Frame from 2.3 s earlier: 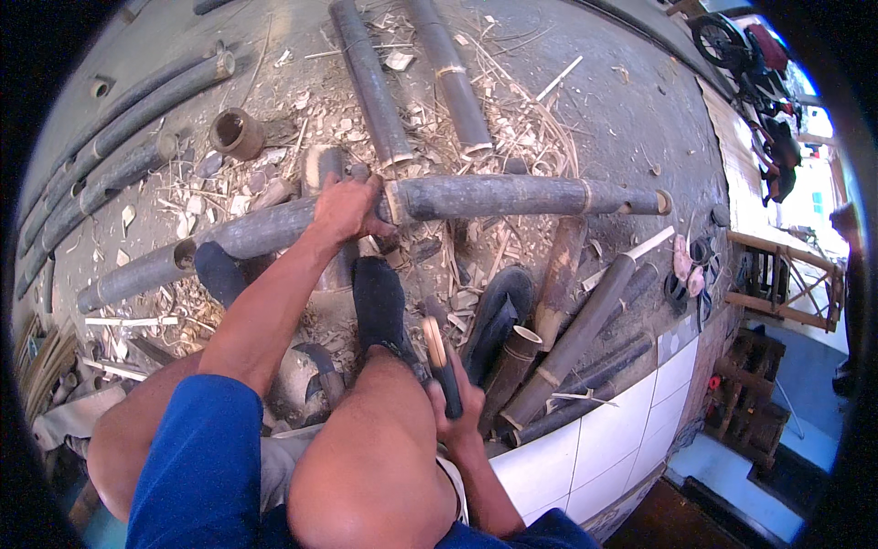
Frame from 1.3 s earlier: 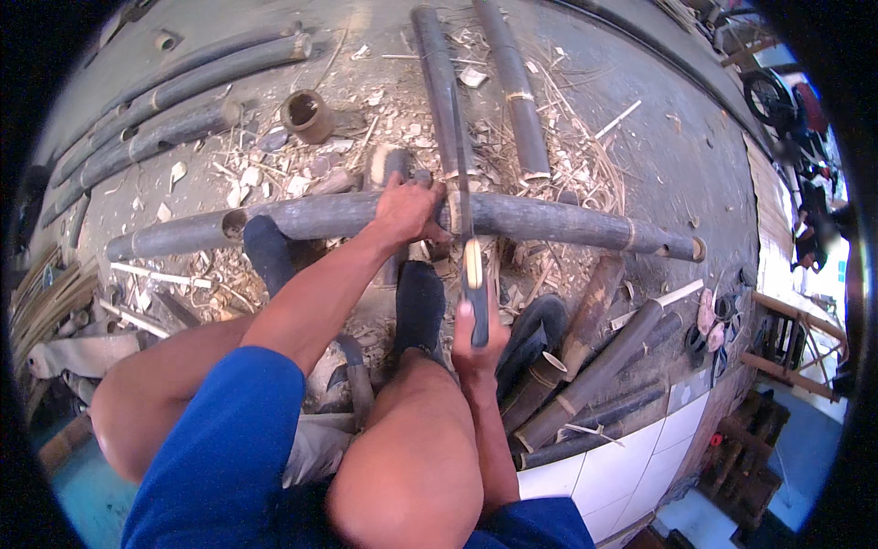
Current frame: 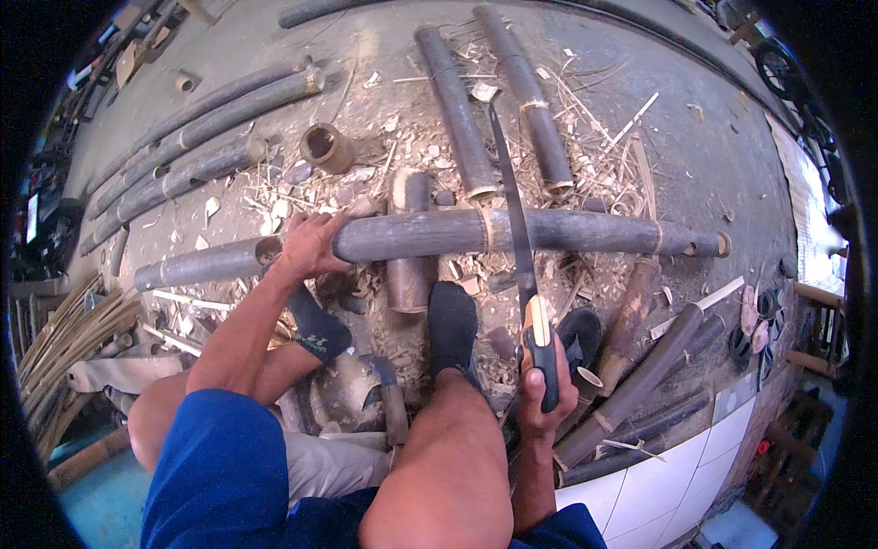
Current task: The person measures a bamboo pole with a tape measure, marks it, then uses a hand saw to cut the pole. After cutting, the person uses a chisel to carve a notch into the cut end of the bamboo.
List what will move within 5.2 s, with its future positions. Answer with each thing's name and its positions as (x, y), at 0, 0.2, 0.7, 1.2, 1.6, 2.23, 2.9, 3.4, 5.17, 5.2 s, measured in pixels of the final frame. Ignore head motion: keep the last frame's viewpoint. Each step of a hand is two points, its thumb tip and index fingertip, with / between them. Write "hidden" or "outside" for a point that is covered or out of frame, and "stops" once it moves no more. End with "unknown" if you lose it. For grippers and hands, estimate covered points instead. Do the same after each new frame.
long dark bamboo pole with holes: (432, 233) (450, 229) (480, 230) (480, 230) stops
hand saw with black and orange handle: (524, 268) (524, 279) (507, 306) (504, 337) (491, 284) (500, 334) (489, 264) (491, 240) (490, 324) (491, 339)
left hand: (345, 271)/(348, 217) (397, 262)/(395, 211) (469, 239)/(448, 212) (468, 232)/(444, 211) (470, 232)/(446, 214) (471, 233)/(448, 214) (468, 229)/(445, 214) (466, 238)/(446, 212) stops
right hand: (536, 368)/(550, 336) (531, 380)/(550, 347) (506, 394)/(534, 361) (499, 415)/(526, 381) (487, 365)/(511, 334) (490, 390)/(519, 356) (484, 349)/(507, 317) (493, 316)/(513, 288) (480, 373)/(511, 335) (482, 388)/(514, 349)

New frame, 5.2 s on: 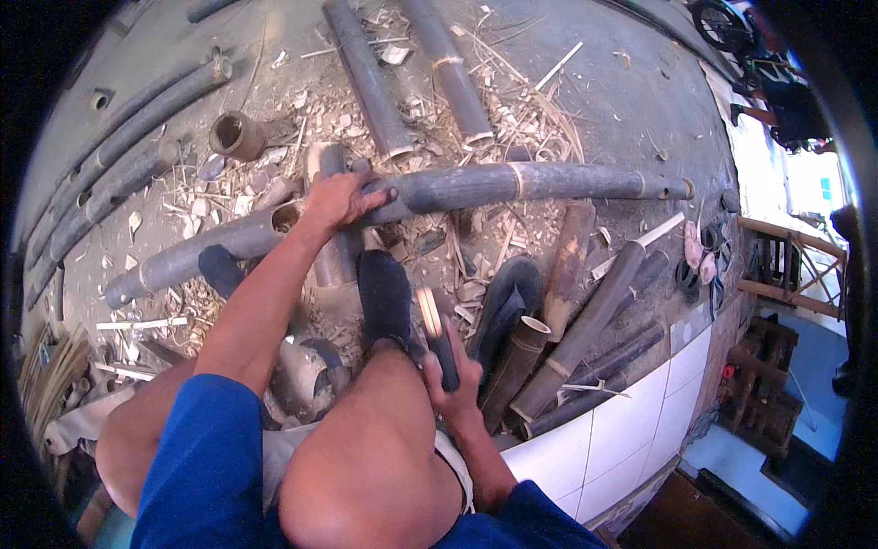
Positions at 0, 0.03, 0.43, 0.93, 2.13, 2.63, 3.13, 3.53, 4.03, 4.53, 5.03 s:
long dark bamboo pole with holes: (401, 195) (400, 196) (399, 190) (397, 190) (384, 194) (330, 212) (327, 213) (358, 213) (394, 193) (310, 223) (295, 236)
hand saw with black and orange handle: (421, 281) (425, 297) (404, 205) (408, 216) (475, 217) (619, 326) (601, 345) (589, 356) (572, 371) (558, 403) hidden
curved knife with wooden handle: (336, 368) (336, 368) (336, 368) (336, 368) (336, 368) (336, 368) (336, 368) (336, 368) (336, 368) (336, 368) (362, 383)
short brown bamboo tube (mallet): (514, 365) (514, 365) (514, 365) (514, 365) (514, 365) (514, 365) (514, 365) (514, 365) (514, 365) (562, 380) (617, 397)
left hand: (388, 195)/(369, 177) (388, 198)/(369, 180) (383, 227)/(372, 174) (385, 224)/(371, 175) (391, 227)/(378, 173) (311, 247)/(302, 194) (300, 252)/(284, 201) (290, 261)/(282, 210) (291, 240)/(273, 199) (290, 247)/(276, 204) (359, 368)/(373, 353)
right hand: (420, 333)/(445, 289) (425, 348)/(451, 303) (410, 277)/(429, 243) (414, 299)/(436, 264) (505, 315)/(507, 283) (614, 374)/(610, 361) (548, 369)/(586, 358) (551, 404)/(575, 400) (530, 413)/(544, 410) (464, 397)/(486, 390) (453, 375)/(473, 366)

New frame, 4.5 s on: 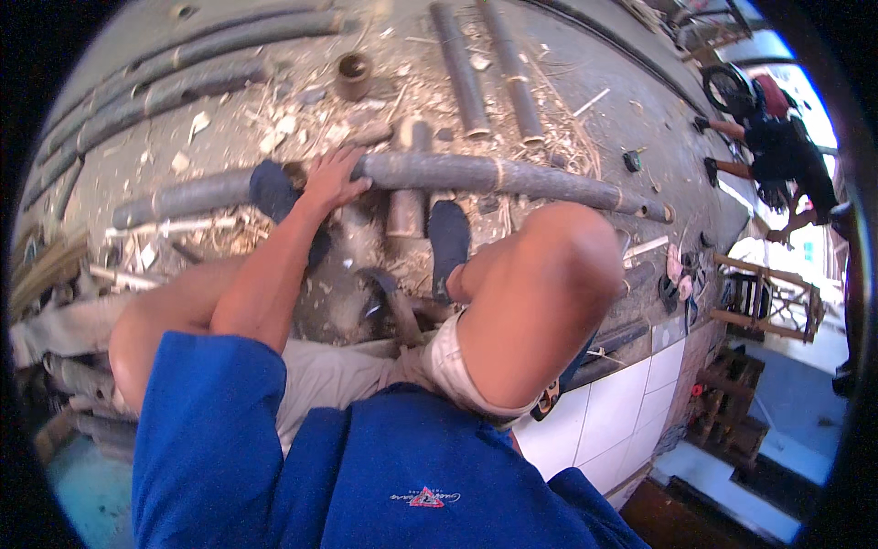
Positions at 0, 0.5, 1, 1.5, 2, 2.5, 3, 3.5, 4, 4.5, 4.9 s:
curved knife with wooden handle: (398, 302) (411, 319) (450, 209) (318, 34) (314, 38) (484, 141) (472, 159) (461, 144) (453, 129) (452, 134) (460, 137)
short brown bamboo tube (mallet): (601, 301) (644, 310) (687, 319) (743, 227) (716, 195) (692, 188) (591, 132) (616, 125) (726, 130) (724, 131) (558, 134)
left hand: (364, 187)/(361, 147) (399, 312)/(416, 300) (455, 236)/(442, 210) (341, 31)/(318, 38) (330, 31)/(310, 43) (487, 170)/(484, 138) (477, 185)/(469, 157) (473, 167)/(460, 144) (466, 154)/(450, 135) (462, 159)/(446, 134) (466, 159)/(447, 141)
right hand: (482, 361)/(498, 362) (477, 337)/(491, 335) (634, 343)/(630, 338) (730, 281)/(701, 241) (720, 285)/(688, 248) (667, 262)/(656, 240) (568, 264)/(588, 241) (550, 235)/(576, 211) (713, 110)/(689, 102) (687, 125)/(684, 120) (562, 212)/(572, 196)

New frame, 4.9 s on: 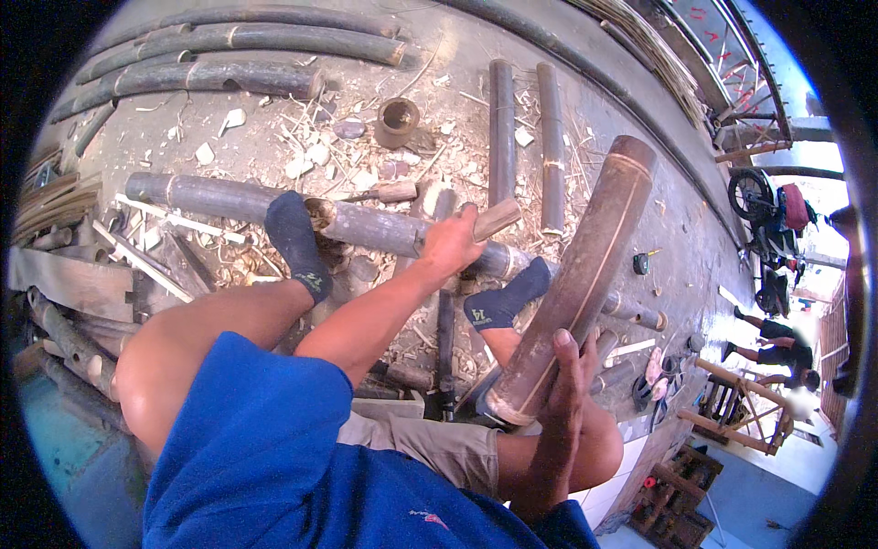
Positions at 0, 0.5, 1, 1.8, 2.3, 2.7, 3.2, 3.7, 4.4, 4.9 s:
curved knife with wooden handle: (484, 225) (415, 171) (371, 171) (379, 174) (403, 175) (407, 173) (404, 186) (504, 248) (470, 206) (469, 201)
short brown bamboo tube (mallet): (579, 281) (575, 312) (526, 297) (586, 242) (638, 190) (591, 150) (457, 180) (586, 286) (606, 229) (552, 216)
left hand: (484, 243)/(470, 218) (469, 202)/(447, 183) (394, 176)/(391, 180) (402, 179)/(400, 186) (425, 190)/(417, 183) (425, 192)/(418, 193) (424, 197)/(417, 199) (505, 265)/(494, 238) (481, 223)/(462, 205) (477, 222)/(457, 203)
right hand: (559, 338)/(574, 312) (520, 377)/(530, 343) (483, 359)/(514, 326) unknown

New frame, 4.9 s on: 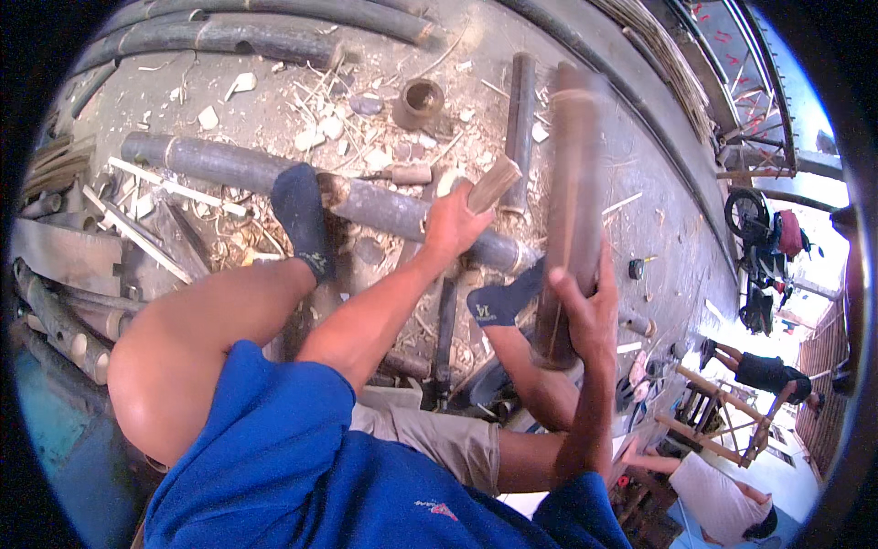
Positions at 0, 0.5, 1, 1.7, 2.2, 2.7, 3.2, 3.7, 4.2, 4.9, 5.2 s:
long dark bamboo pole with holes: (401, 213) (401, 213) (401, 213) (423, 228) (425, 230) (424, 231) (426, 230) (431, 230) (413, 221) (385, 213) (395, 219)
curved knife with wooden handle: (486, 192) (364, 121) (511, 273) (405, 271) (406, 265) (425, 264) (412, 264) (419, 269) (443, 321) (456, 331) (482, 299)
short brown bamboo tube (mallet): (572, 220) (442, 321) (465, 365) stops
left hand: (491, 214)/(472, 193) (387, 127)/(374, 136) (518, 299)/(535, 262) (368, 236)/(384, 195) (370, 240)/(386, 199) (371, 239)/(387, 199) (372, 239)/(389, 198) (376, 239)/(392, 191) (360, 234)/(381, 189) (408, 249)/(429, 207) (487, 317)/(497, 276)
right hand: (555, 261)/(597, 226) (456, 396)/(482, 345) (529, 273)/(503, 247) (390, 263)/(396, 262) (391, 258)/(394, 259) (410, 267)/(416, 265) (396, 251)/(400, 257) (413, 252)/(428, 256) (431, 312)/(442, 307) (447, 345)/(468, 319) (465, 325)/(478, 298)

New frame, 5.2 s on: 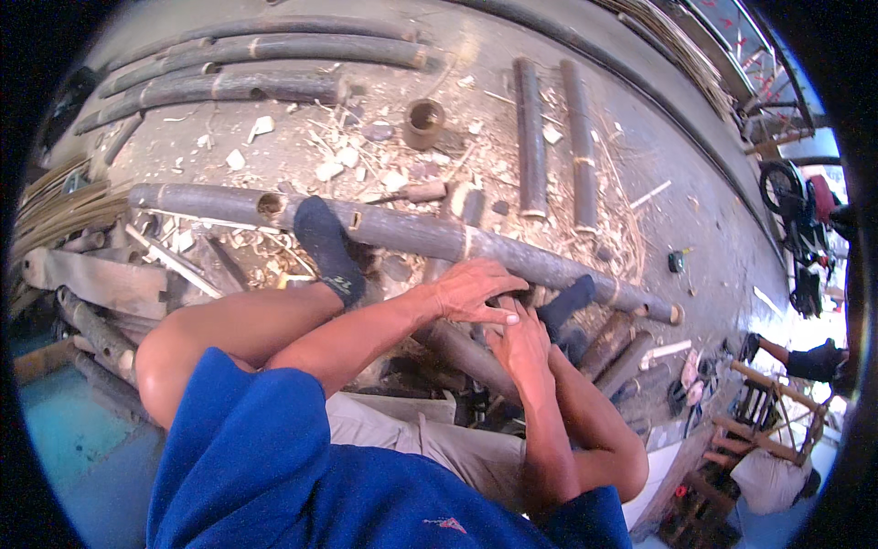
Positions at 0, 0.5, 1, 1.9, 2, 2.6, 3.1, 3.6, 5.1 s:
curved knife with wooden handle: (508, 305) (482, 282) (418, 196) (404, 155) (378, 122) (399, 73) (553, 268) (543, 259) (537, 238)
short brown bamboo tube (mallet): (473, 360) (473, 360) (463, 355) (642, 384) (661, 358) (627, 268) (662, 315) (645, 300) (771, 305)
left hand: (511, 322)/(521, 281) (470, 300)/(482, 268) (414, 212)/(420, 185) (413, 136)/(418, 148) (366, 98)/(383, 110) (423, 80)/(403, 83) (547, 286)/(543, 255) (542, 276)/(536, 248) (539, 260)/(526, 240)
right hand: (493, 333)/(505, 305) (493, 349)/(520, 312) (467, 384)/(487, 350) (633, 419)/(580, 386) (651, 418)/(600, 374) (591, 368)/(561, 346) (606, 399)/(586, 373) (588, 393)/(578, 368) (746, 332)/(731, 312)

